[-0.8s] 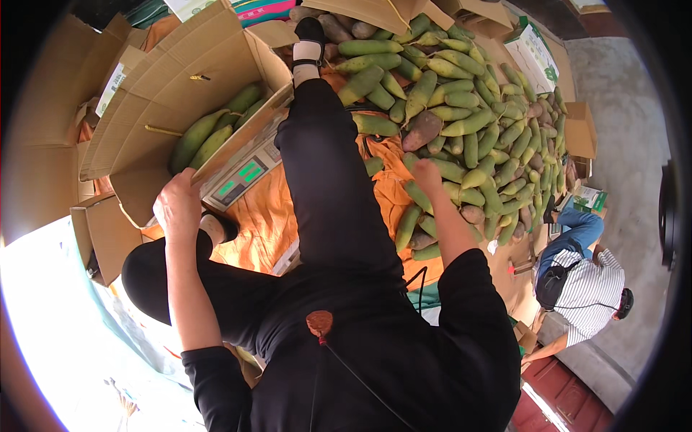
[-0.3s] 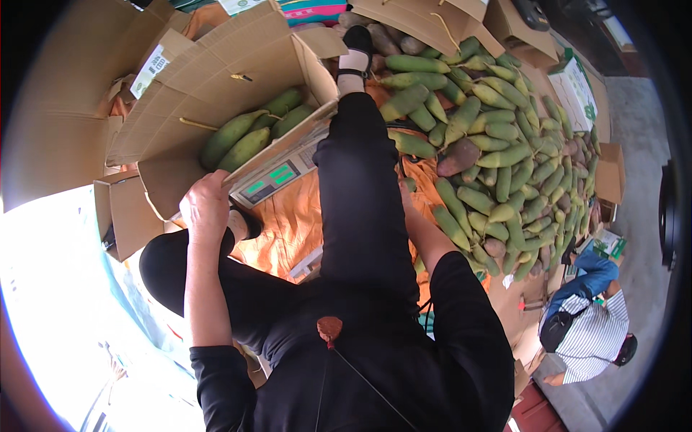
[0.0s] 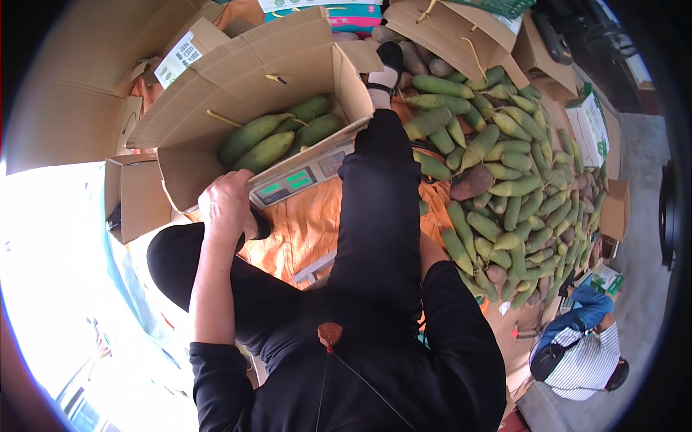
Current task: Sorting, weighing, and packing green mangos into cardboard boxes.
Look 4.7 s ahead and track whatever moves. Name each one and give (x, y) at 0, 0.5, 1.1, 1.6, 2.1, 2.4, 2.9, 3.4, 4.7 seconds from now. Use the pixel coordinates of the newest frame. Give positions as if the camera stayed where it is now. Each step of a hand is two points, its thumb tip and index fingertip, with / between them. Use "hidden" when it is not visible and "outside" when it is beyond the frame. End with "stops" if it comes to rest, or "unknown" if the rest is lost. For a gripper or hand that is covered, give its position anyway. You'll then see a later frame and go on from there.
large green mango: (423, 207) (445, 176) (511, 62) (264, 107) (295, 110) stops
green mango with stem: (456, 251) (456, 251) (456, 251) (456, 251) (456, 251) (456, 251) (456, 251) (450, 241) (210, 152)

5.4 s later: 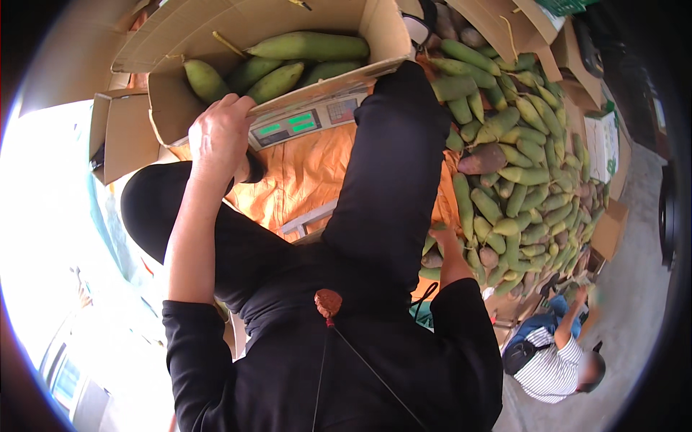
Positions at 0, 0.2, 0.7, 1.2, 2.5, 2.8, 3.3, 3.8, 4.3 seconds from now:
long yellow-green mango: (431, 238) (435, 232) (455, 206) (526, 79) (208, 84) stops
left hand: (246, 116)/(248, 108) (242, 120)/(245, 110) (254, 116)/(252, 110) (246, 119)/(251, 116) (261, 108)/(253, 84) (251, 105)/(242, 84) (248, 104)/(241, 84) (216, 97)/(209, 80) (144, 94)/(136, 83)
right hand: (431, 230)/(451, 219) (428, 227)/(445, 216) (432, 215)/(442, 209) (575, 113)/(595, 107) (396, 3)/outside (399, 4)/outside (395, 3)/outside stops

